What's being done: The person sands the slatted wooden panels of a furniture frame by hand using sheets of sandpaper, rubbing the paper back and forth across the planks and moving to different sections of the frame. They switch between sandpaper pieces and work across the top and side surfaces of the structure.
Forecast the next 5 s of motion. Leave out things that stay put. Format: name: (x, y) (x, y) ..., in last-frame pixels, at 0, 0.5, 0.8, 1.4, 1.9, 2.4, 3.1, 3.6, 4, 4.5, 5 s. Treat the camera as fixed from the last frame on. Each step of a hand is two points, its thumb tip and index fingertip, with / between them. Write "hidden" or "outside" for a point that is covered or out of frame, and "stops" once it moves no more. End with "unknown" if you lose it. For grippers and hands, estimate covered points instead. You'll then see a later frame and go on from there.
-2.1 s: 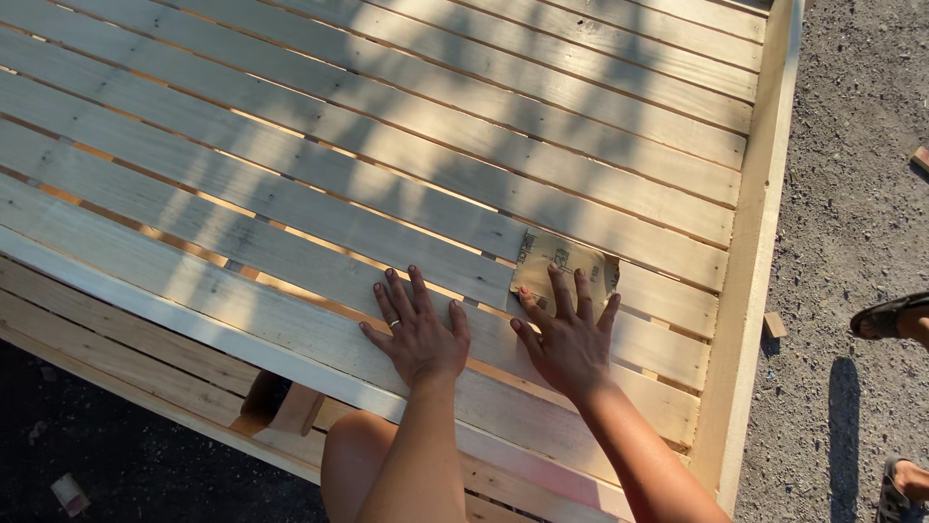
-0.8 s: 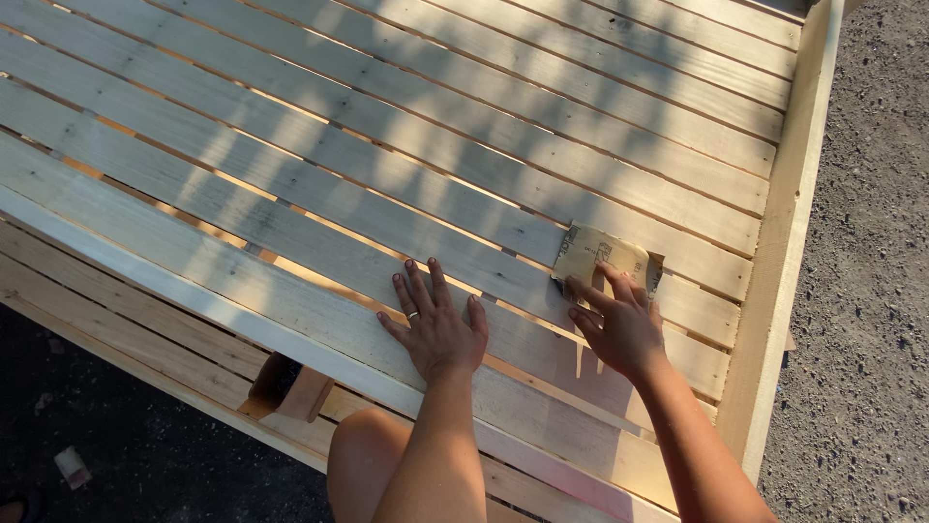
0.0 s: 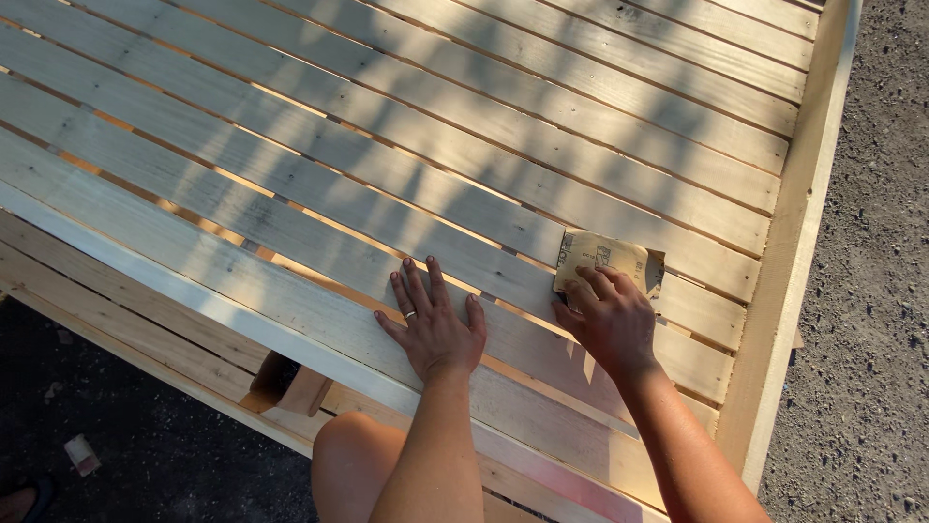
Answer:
worn tan sandpaper sheet: (608, 270) (608, 272) (606, 269) (619, 263) (584, 265) (585, 283) (536, 232) (491, 235) (531, 267) (531, 264) (535, 249)
right hand: (555, 301)/(569, 286) (558, 305)/(568, 296) (559, 302)/(565, 297) (576, 296)/(572, 275) (557, 327)/(552, 306) (540, 338)/(547, 313) (524, 300)/(518, 280) (565, 310)/(601, 297) (564, 305)/(584, 281) stops

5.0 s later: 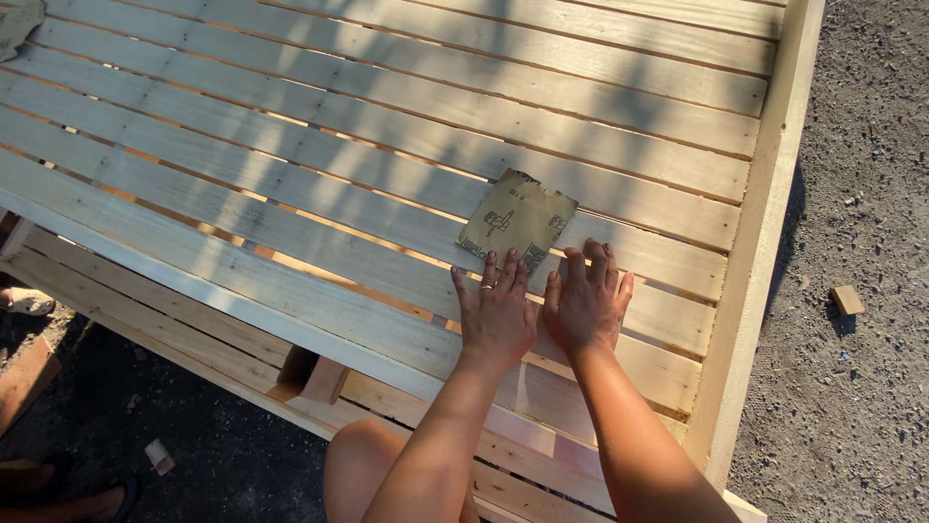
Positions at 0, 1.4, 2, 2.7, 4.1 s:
worn tan sandpaper sheet: (517, 224) (508, 200) (509, 201) (533, 235) (503, 244)
left hand: (527, 300)/(519, 259) (526, 279)/(513, 266) (515, 269)/(507, 263) (533, 292)/(538, 274) (533, 309)/(523, 268)

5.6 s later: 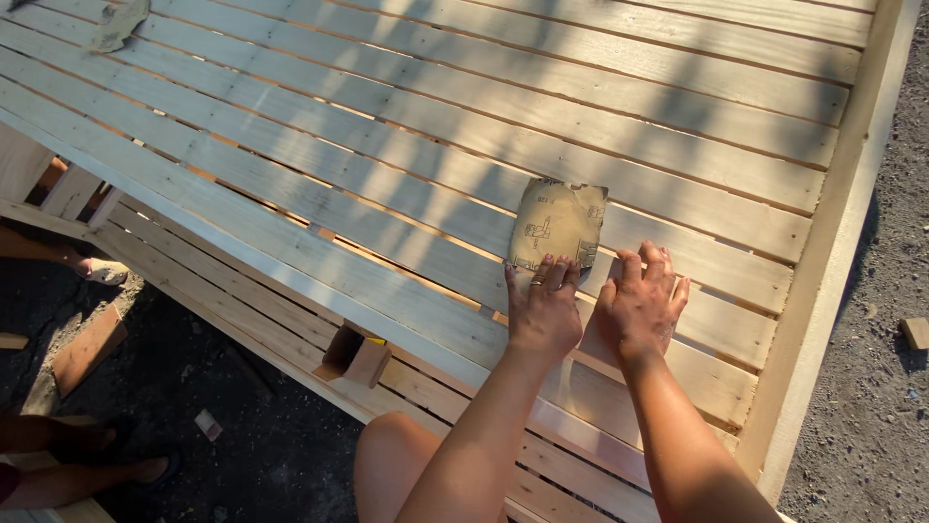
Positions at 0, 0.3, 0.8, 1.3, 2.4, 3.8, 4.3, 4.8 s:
worn tan sandpaper sheet: (557, 230) (548, 199) (533, 216) (534, 217) (509, 238) (328, 217) (397, 260) (375, 249)
left hand: (575, 292)/(579, 244) (566, 269)/(577, 222) (580, 278)/(564, 273) (572, 260)/(565, 259) (526, 282)/(519, 244) (285, 251)/(265, 263) (314, 260)/(297, 272) (315, 256)/(299, 268)
right hand: (610, 284)/(621, 253) (613, 290)/(621, 254) (609, 291)/(620, 257) (609, 290)/(620, 255) (644, 267)/(654, 241) (317, 256)/(294, 214) (397, 281)/(362, 254) (379, 275)/(352, 253)

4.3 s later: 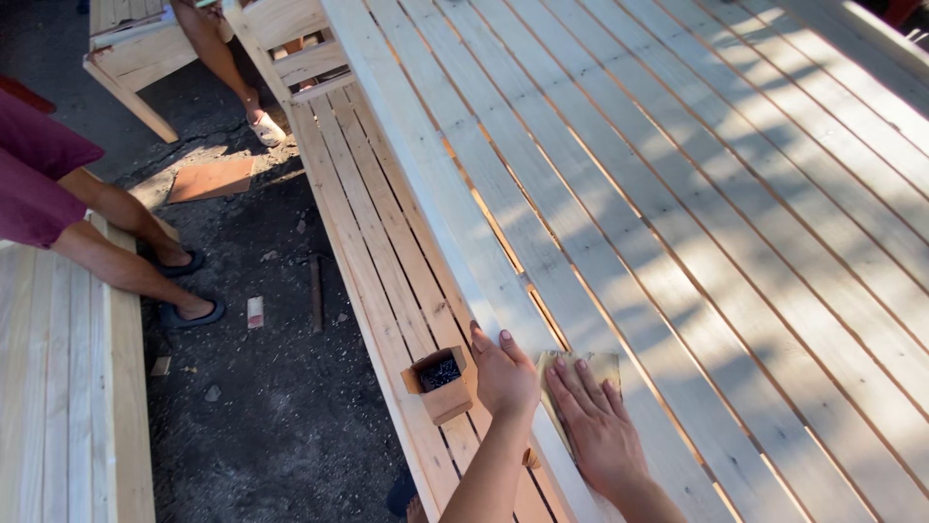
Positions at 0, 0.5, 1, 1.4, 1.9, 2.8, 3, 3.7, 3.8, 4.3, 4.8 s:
worn tan sandpaper sheet: (581, 389) (563, 359) (524, 283) (549, 313) (536, 273) (540, 275) (539, 270) (522, 268) (531, 284) (505, 241) (518, 273)
left hand: (504, 329)/(474, 320) (505, 324)/(477, 316) (508, 320)/(478, 309) (472, 274)/(431, 268) (470, 254)/(441, 244) (487, 268)/(458, 259) (489, 268)/(458, 259) (469, 256)/(446, 256) (457, 245)/(445, 256) (456, 245)/(436, 245) (444, 245)/(434, 240)
right hand: (565, 408)/(550, 357) (549, 385)/(537, 344) (506, 319)/(500, 262) (535, 330)/(522, 296) (518, 291)/(515, 258) (525, 291)/(516, 263) (525, 291)/(516, 262) (507, 291)/(500, 254) (511, 300)/(505, 263) (489, 264)/(484, 231) (501, 298)/(490, 260)

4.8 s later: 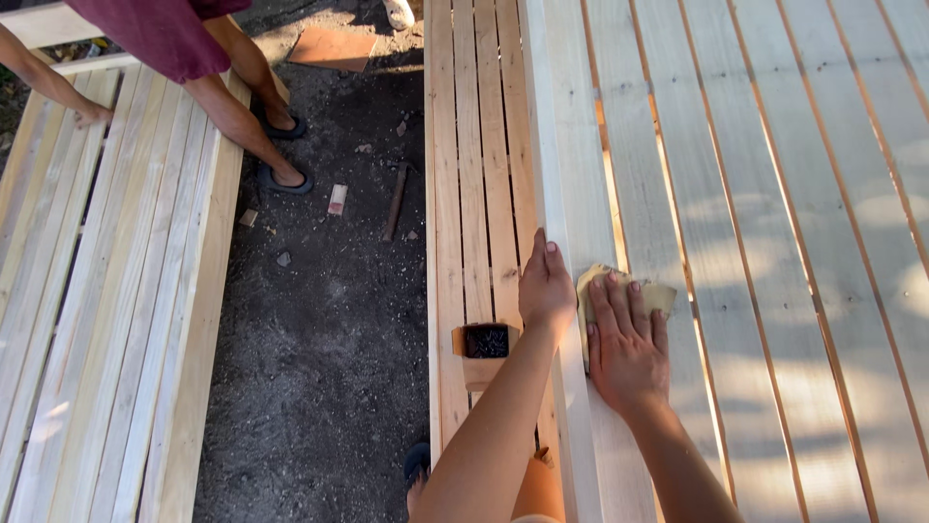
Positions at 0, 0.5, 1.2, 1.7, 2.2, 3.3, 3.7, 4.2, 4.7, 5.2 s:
worn tan sandpaper sheet: (624, 307) (621, 284) (629, 334) (624, 303) (618, 258) (617, 253) (620, 299) (628, 346) (613, 289) (607, 226)
right hand: (592, 325)/(598, 278) (591, 303)/(596, 261) (599, 358)/(605, 312) (592, 322)/(597, 276) (583, 272)/(594, 230) (583, 267)/(592, 225) (590, 315)/(590, 271) (600, 372)/(591, 323) (591, 314)/(578, 261) (569, 240)/(568, 200)

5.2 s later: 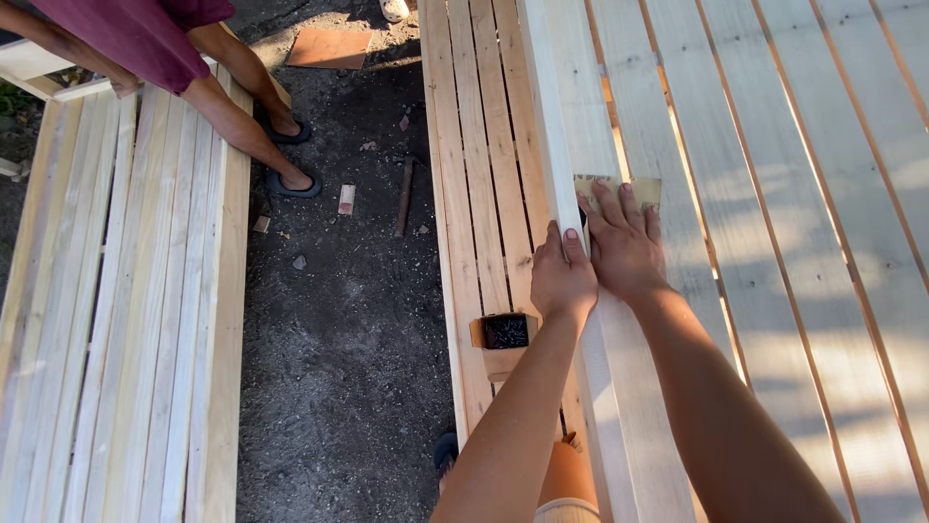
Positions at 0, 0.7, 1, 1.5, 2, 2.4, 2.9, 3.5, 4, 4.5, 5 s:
worn tan sandpaper sheet: (618, 211) (618, 213) (640, 310) (633, 282) (622, 221) (639, 297) (640, 298) (635, 295) (627, 241) (623, 222) (626, 251)
right hand: (579, 228)/(575, 186) (578, 235)/(580, 192) (611, 337)/(602, 288) (608, 310)/(596, 257) (586, 247)/(587, 202) (617, 329)/(604, 279) (615, 329)/(605, 280) (611, 321)/(601, 274) (599, 268)/(593, 223) (593, 248)/(590, 209) (599, 278)/(593, 233)

